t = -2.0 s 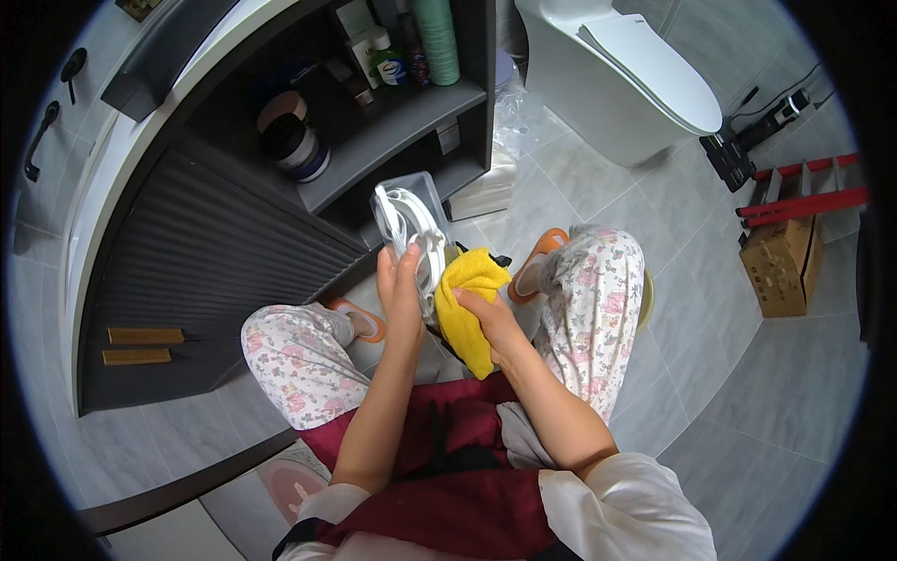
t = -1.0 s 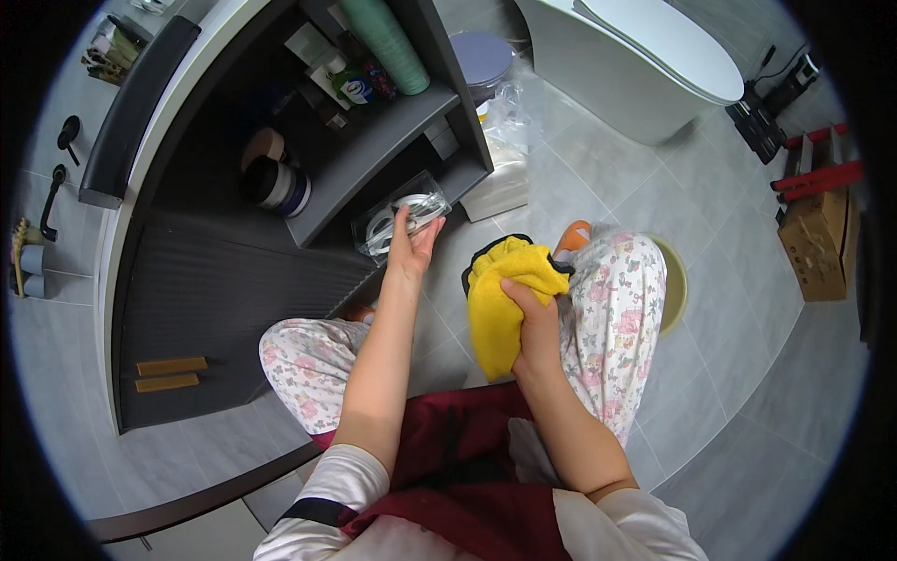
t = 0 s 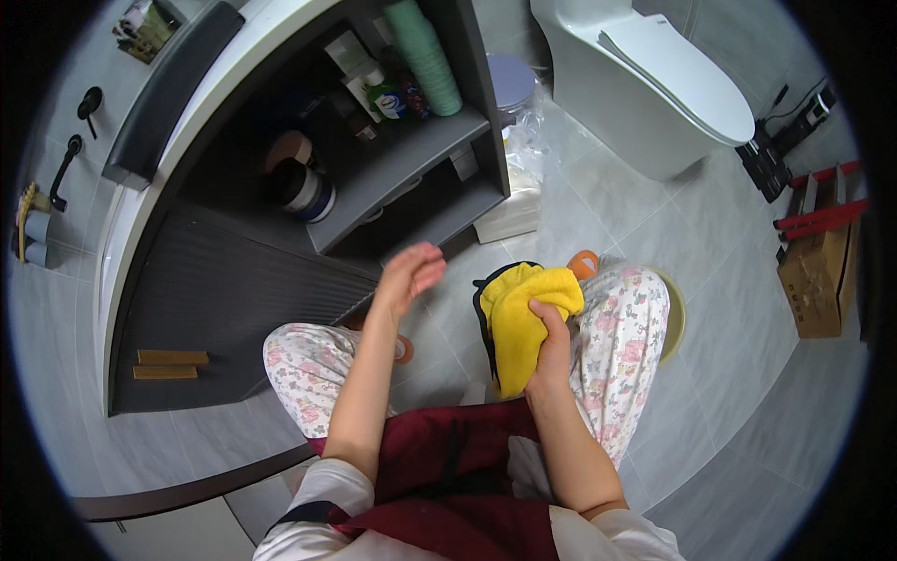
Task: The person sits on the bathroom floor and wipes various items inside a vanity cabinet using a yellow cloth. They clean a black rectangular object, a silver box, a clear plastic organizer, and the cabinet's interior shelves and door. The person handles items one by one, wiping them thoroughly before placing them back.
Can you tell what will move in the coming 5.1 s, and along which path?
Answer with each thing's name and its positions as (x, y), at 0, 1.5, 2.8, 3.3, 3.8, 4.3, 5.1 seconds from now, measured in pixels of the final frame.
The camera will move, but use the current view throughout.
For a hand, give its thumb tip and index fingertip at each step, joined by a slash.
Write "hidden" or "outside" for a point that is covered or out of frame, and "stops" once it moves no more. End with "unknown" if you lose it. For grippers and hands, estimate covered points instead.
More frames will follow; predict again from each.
yellow and gray cloth: (521, 317) (508, 365) outside (546, 297) (475, 330) (537, 275) (508, 308)
long black rectangular case: (168, 91) (412, 268) (396, 321) (399, 283) (474, 277) (476, 326) (460, 322)
left hand: (421, 251)/(429, 245) (421, 396)/(303, 339) (377, 396)/(354, 345) (416, 354)/(361, 321) (478, 366)/(438, 332) (475, 388)/(439, 349) (463, 386)/(441, 339)
right hand: (537, 302)/(528, 288) (515, 335)/(472, 292) outside (558, 286)/(546, 260) (469, 309)/(492, 280) (539, 258)/(533, 246) (503, 297)/(500, 279)

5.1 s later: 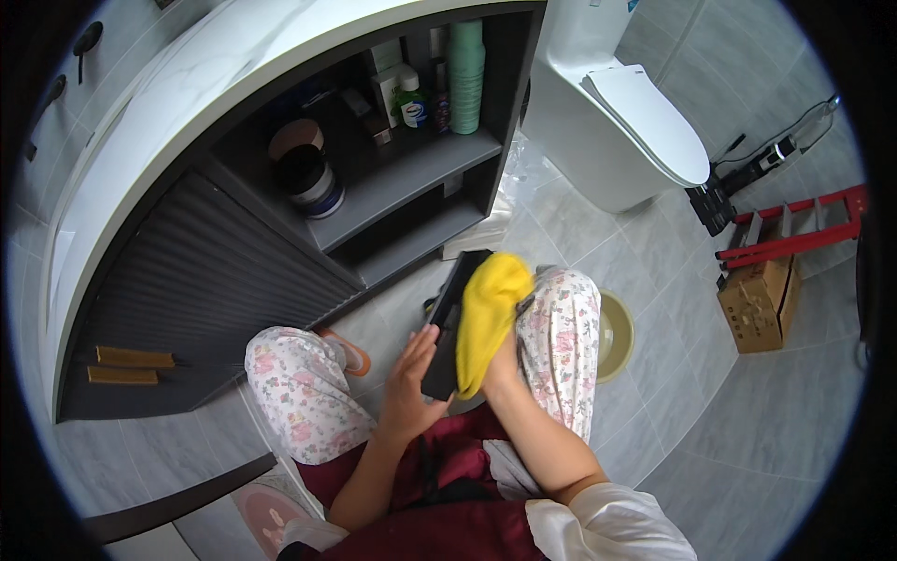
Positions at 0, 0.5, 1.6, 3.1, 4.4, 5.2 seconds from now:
yellow and gray cloth: (489, 316) (521, 300) (514, 315) (437, 354) (525, 297) (425, 365)
long black rectangular case: (450, 325) (471, 336) (458, 336) (401, 322) (479, 337) (394, 305)
left hand: (450, 385)/(436, 339) (460, 400)/(449, 356) (456, 401)/(420, 352) (383, 350)/(395, 331) (465, 373)/(451, 339) (374, 339)/(361, 305)
right hand: (487, 305)/(481, 289) (527, 284)/(516, 272) (520, 303)/(516, 281) (422, 359)/(422, 338) (526, 288)/(514, 280) (415, 372)/(409, 345)

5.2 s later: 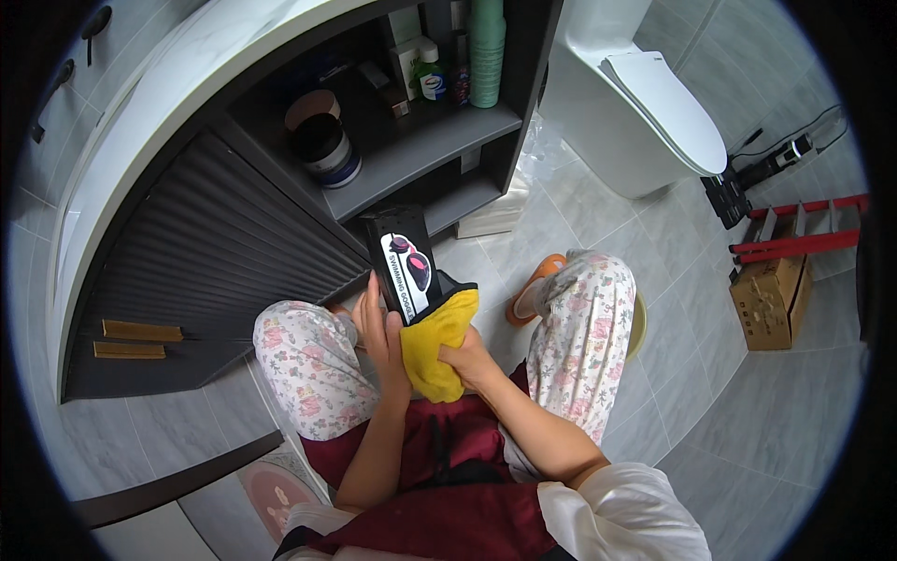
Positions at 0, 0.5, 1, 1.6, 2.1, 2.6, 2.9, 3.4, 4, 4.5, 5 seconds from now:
yellow and gray cloth: (439, 341) (465, 324) (534, 297) (529, 300) (518, 302) (483, 310) (503, 302) (441, 346) (503, 308) (442, 341) (444, 340)
long black rectangular case: (409, 278) (435, 283) (486, 327) (459, 335) (460, 331) (445, 324) (458, 330) (396, 301) (464, 338) (402, 307) (379, 295)
left hand: (388, 312)/(374, 278) (417, 289)/(409, 266) (484, 330)/(475, 299) (418, 307)/(464, 316) (423, 302)/(464, 302) (414, 297)/(443, 293) (437, 306)/(457, 308) (363, 288)/(389, 280) (451, 318)/(457, 328) (371, 304)/(394, 302) (353, 306)/(347, 277)
right hand: (428, 347)/(422, 320) (455, 329)/(450, 309) (538, 284)/(535, 270) (552, 265)/(517, 260) (530, 276)/(507, 260) (477, 314)/(473, 277) (509, 279)/(499, 267) (433, 355)/(423, 325) (507, 284)/(493, 273) (436, 344)/(428, 326) (441, 370)/(431, 339)

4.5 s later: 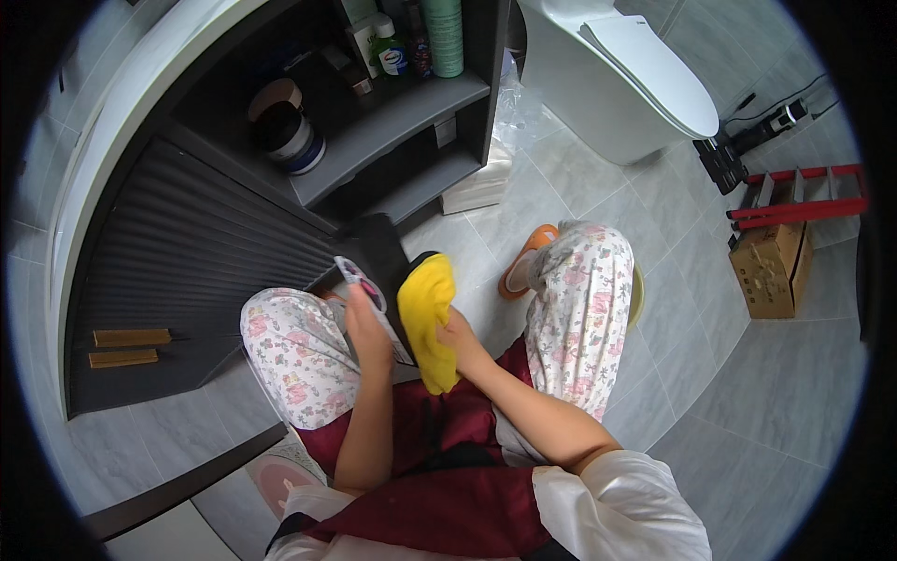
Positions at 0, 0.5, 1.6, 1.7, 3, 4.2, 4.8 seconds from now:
yellow and gray cloth: (428, 318) (429, 317) (480, 279) (476, 283) (469, 290) (424, 316) (478, 299)
long black rectangular case: (383, 286) (356, 275) (382, 290) (382, 289) (440, 319) (366, 275) (361, 274)
left hand: (350, 285)/(375, 281) (330, 288)/(323, 259) (348, 281)/(385, 269) (349, 280)/(386, 267) (401, 291)/(413, 291) (337, 290)/(370, 263) (372, 277)/(343, 257)
right hand: (421, 322)/(412, 304) (427, 349)/(415, 317) (476, 284)/(457, 266) (465, 297)/(448, 272) (459, 271)/(438, 276) (431, 333)/(419, 304) (483, 282)/(486, 253)

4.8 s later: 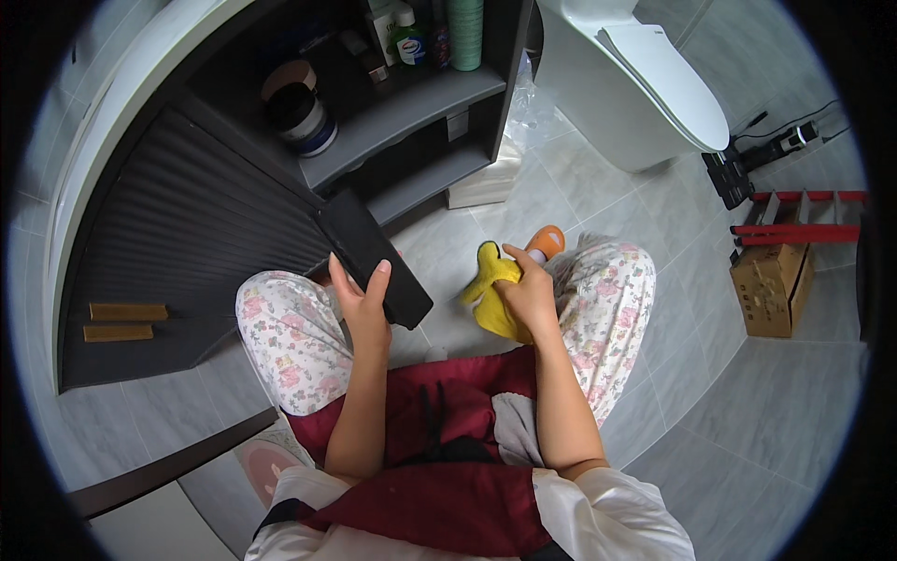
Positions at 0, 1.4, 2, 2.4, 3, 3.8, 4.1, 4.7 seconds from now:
yellow and gray cloth: (493, 295) (519, 284) (510, 288) (479, 303) (483, 295) (462, 239) (477, 245) (504, 233)
long black rectangular case: (373, 258) (482, 286) (473, 295) (439, 306) (412, 314) (417, 251) (432, 264) (428, 251)
left hand: (384, 263)/(354, 238) (479, 310)/(454, 264) (479, 332)/(451, 271) (468, 332)/(417, 265) (361, 266)/(416, 260) (434, 285)/(428, 226) (441, 300)/(436, 232) (441, 284)/(432, 225)
right hand: (500, 278)/(506, 247) (549, 255)/(550, 220) (540, 265)/(519, 222) (485, 297)/(487, 246) (499, 259)/(473, 260) (478, 252)/(451, 226) (513, 249)/(460, 216) (516, 228)/(491, 195)

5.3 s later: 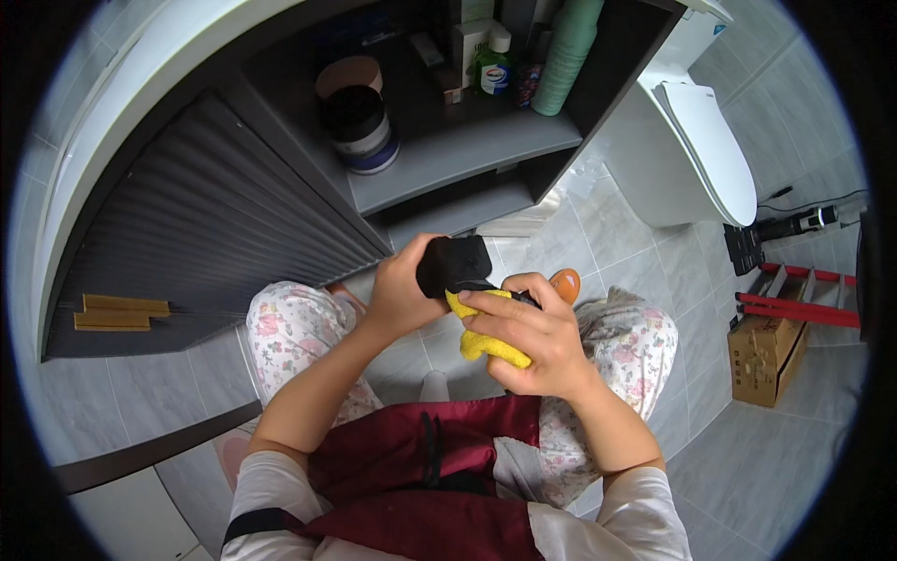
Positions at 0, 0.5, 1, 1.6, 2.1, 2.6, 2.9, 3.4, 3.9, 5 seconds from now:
yellow and gray cloth: (489, 331) (491, 322) (500, 310) (505, 316) (546, 335) (534, 326) (524, 312) (550, 310) (537, 298) (464, 336)
long black rectangular case: (453, 266) (453, 270) (456, 274) (457, 278) (471, 279) (470, 277) (465, 287) (466, 303) (455, 301) (422, 270)
left hand: (463, 292)/(452, 246) (460, 287)/(450, 237) (471, 293)/(457, 244) (467, 293)/(461, 247) (484, 302)/(471, 249) (484, 297)/(473, 246) (485, 308)/(470, 256) (485, 335)/(474, 273) (463, 313)/(465, 242) (373, 229)/(395, 216)
right hand: (498, 348)/(478, 321) (499, 333)/(480, 296) (502, 324)/(485, 293) (503, 323)/(487, 291) (538, 327)/(525, 301) (535, 328)/(524, 306) (522, 318)/(514, 299) (554, 311)/(540, 279) (559, 289)/(548, 222) (463, 309)/(469, 280)

